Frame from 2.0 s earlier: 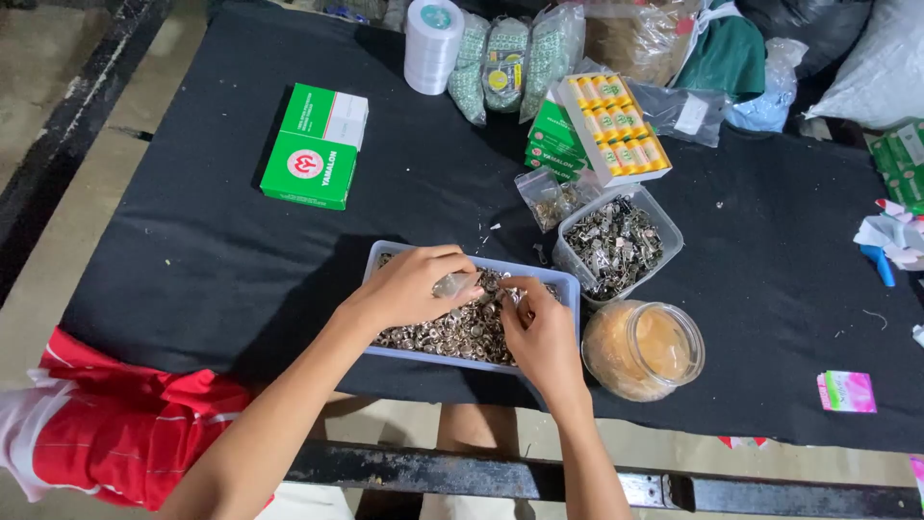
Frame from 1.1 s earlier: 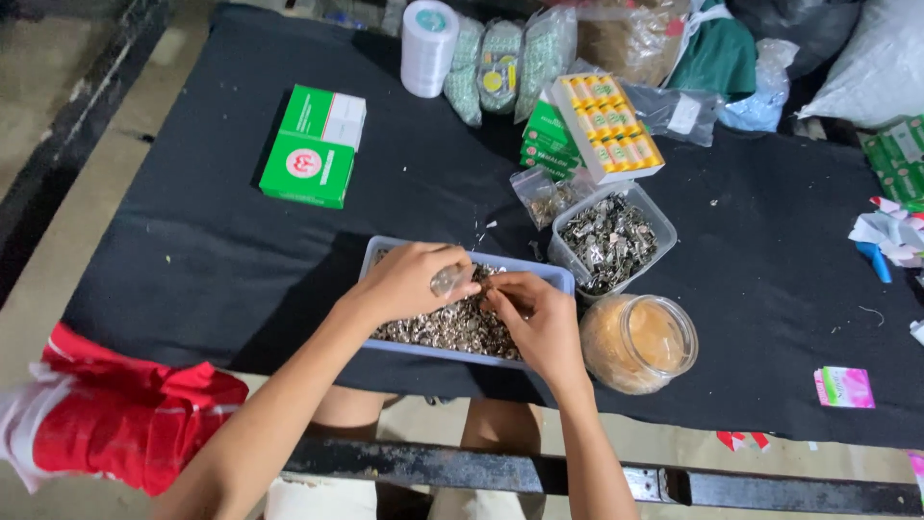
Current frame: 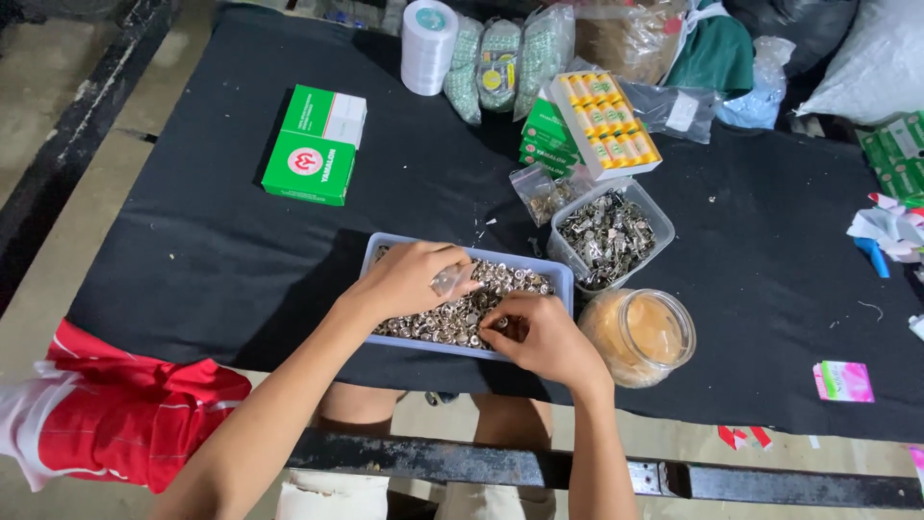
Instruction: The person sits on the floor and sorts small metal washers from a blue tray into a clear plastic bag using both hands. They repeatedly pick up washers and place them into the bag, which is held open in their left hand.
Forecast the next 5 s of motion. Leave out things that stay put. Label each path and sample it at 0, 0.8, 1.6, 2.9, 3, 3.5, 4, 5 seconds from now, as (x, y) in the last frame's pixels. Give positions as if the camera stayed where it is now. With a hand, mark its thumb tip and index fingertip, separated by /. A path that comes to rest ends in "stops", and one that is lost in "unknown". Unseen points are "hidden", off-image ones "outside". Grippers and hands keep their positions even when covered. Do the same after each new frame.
small clear plastic bag of washers: (448, 280) (446, 277) (451, 275) (465, 253) (487, 236) (529, 229) (451, 291) (472, 270)
left hand: (472, 290)/(464, 277) (469, 284)/(461, 275) (472, 278)/(464, 267) (486, 251)/(492, 245) (513, 246)/(519, 235) (578, 275)/(589, 218) (451, 282)/(479, 282) (470, 281)/(484, 257)
right hand: (488, 331)/(481, 324) (492, 303)/(487, 297) (497, 304)/(491, 298) (523, 281)/(524, 263) (548, 253)/(549, 239) (604, 264)/(573, 245) (516, 314)/(507, 309) (488, 327)/(499, 302)

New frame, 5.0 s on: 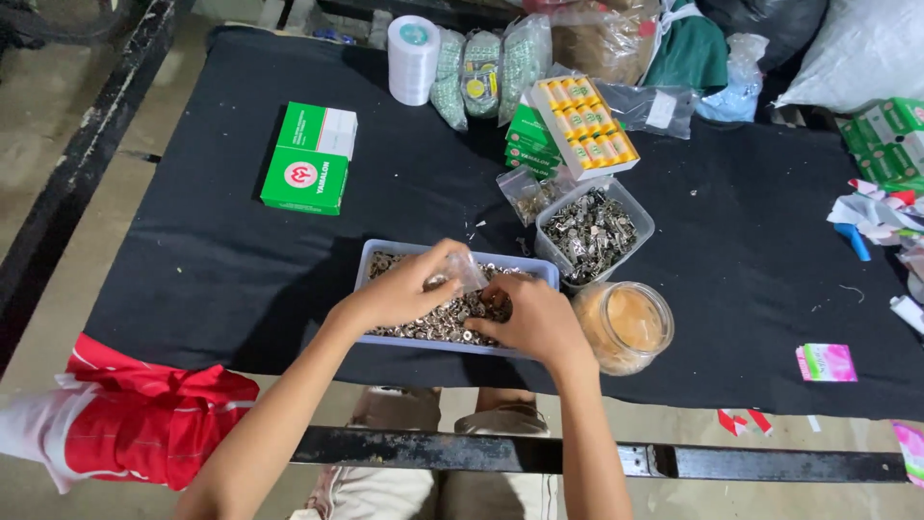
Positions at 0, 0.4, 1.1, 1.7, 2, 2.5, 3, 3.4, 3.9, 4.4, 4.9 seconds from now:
small clear plastic bag of washers: (456, 273) (451, 270) (438, 262) (444, 262) (442, 263) (441, 262) (441, 259) (435, 258) (433, 263) (440, 269) (447, 274)
left hand: (454, 283)/(467, 260) (467, 293)/(467, 247) (459, 277)/(457, 242) (459, 275)/(466, 245) (458, 277)/(464, 245) (457, 274)/(464, 244) (449, 271)/(451, 246) (447, 267)/(452, 250) (442, 273)/(455, 249) (448, 281)/(467, 263) (457, 281)/(479, 251)
right hand: (475, 326)/(485, 302) (484, 296)/(480, 286) (483, 300)/(475, 285) (495, 285)/(483, 277) (491, 279)/(482, 273) (497, 279)/(485, 272) (496, 282)/(484, 264) (479, 286)/(478, 264) (468, 299)/(472, 262) (477, 293)/(475, 269) (480, 290)/(476, 285)

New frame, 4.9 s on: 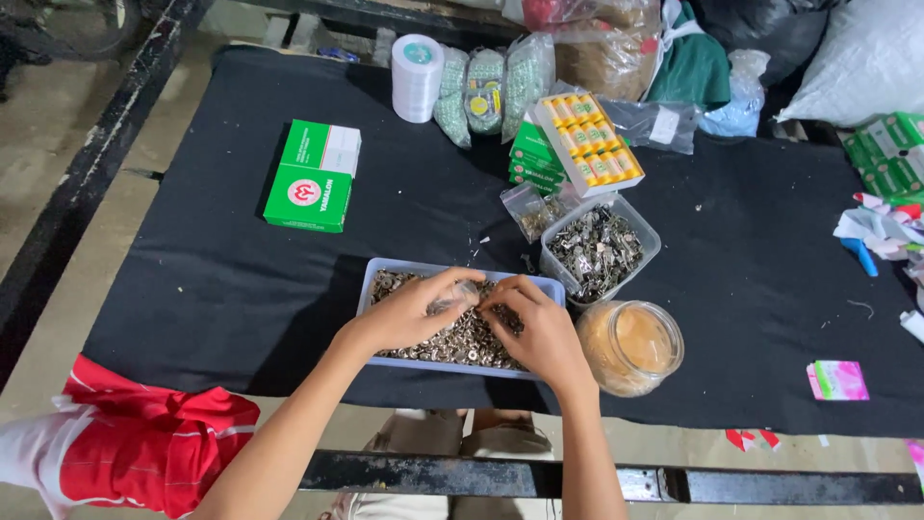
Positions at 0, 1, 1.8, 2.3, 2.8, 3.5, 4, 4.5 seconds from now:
small clear plastic bag of washers: (453, 296) (438, 272) (440, 275) (442, 290) (439, 283) (442, 296) (439, 298) (445, 305)
left hand: (463, 304)/(486, 273) (459, 283)/(458, 245) (456, 281)/(453, 275) (451, 296)/(448, 284) (454, 286)/(466, 272) (460, 317)/(475, 273) (467, 315)/(469, 284) (466, 320)/(473, 292)
right hand: (486, 313)/(482, 308) (484, 303)/(490, 285) (486, 306)/(487, 286) (488, 302)/(488, 288) (471, 321)/(467, 293) (484, 314)/(475, 296) stops

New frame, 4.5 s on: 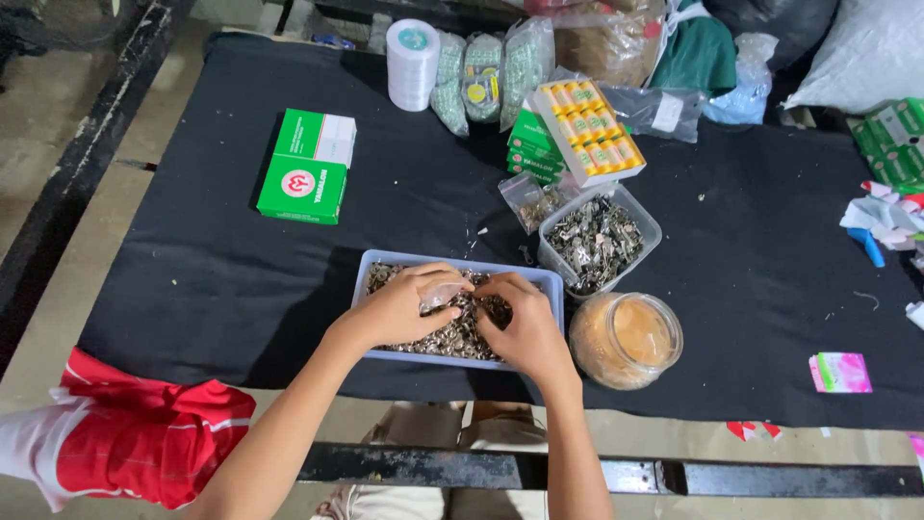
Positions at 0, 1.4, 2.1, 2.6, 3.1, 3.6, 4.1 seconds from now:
left hand: (460, 311)/(468, 283) (469, 319)/(470, 277) (468, 308)/(468, 275) (439, 263)/(447, 267) (446, 262)/(462, 266) (445, 282)/(462, 280) (449, 286)/(459, 298)
right hand: (478, 311)/(472, 294) (486, 305)/(475, 287) (492, 291)/(484, 276) (463, 320)/(472, 284) (461, 323)/(467, 289) (448, 337)/(459, 297) (461, 330)/(459, 301)

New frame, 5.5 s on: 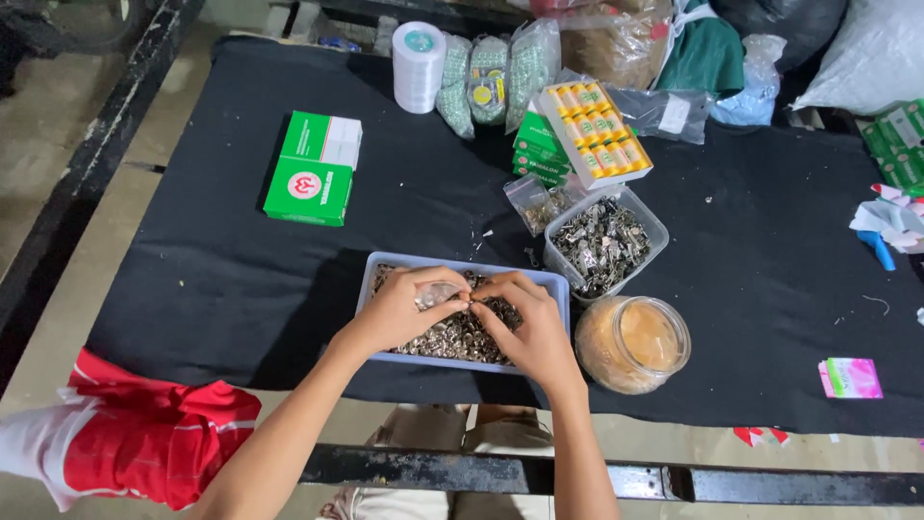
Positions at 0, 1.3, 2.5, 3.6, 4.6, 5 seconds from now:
small clear plastic bag of washers: (435, 295) (432, 313) (442, 311) (444, 272) (453, 283) (451, 283)
left hand: (462, 305)/(472, 288) (451, 331)/(455, 320) (462, 327)/(465, 302) (451, 285)/(448, 264) (470, 314)/(461, 271) (460, 312)/(463, 275)
right hand: (475, 305)/(468, 296) (488, 310)/(476, 301) (468, 317)/(464, 311) (504, 297)/(493, 286) (474, 311)/(477, 289) (489, 304)/(479, 291)

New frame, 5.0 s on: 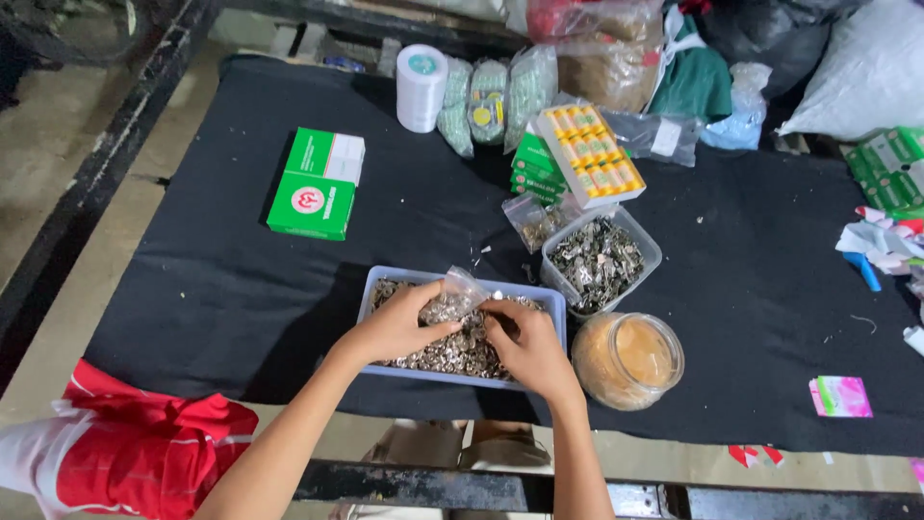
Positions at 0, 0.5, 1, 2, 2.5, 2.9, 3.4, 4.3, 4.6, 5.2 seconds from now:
small clear plastic bag of washers: (452, 298) (453, 298) (448, 306) (444, 295) (457, 309) (454, 304) (440, 282) (445, 284) (441, 283) (444, 298)
left hand: (461, 326)/(463, 290) (458, 325)/(465, 291) (464, 326)/(472, 298) (461, 304)/(463, 291) (467, 327)/(472, 294) (469, 317)/(461, 289) (453, 293)/(435, 272) (453, 287)/(441, 290) (465, 286)/(450, 273) (457, 323)/(436, 277)

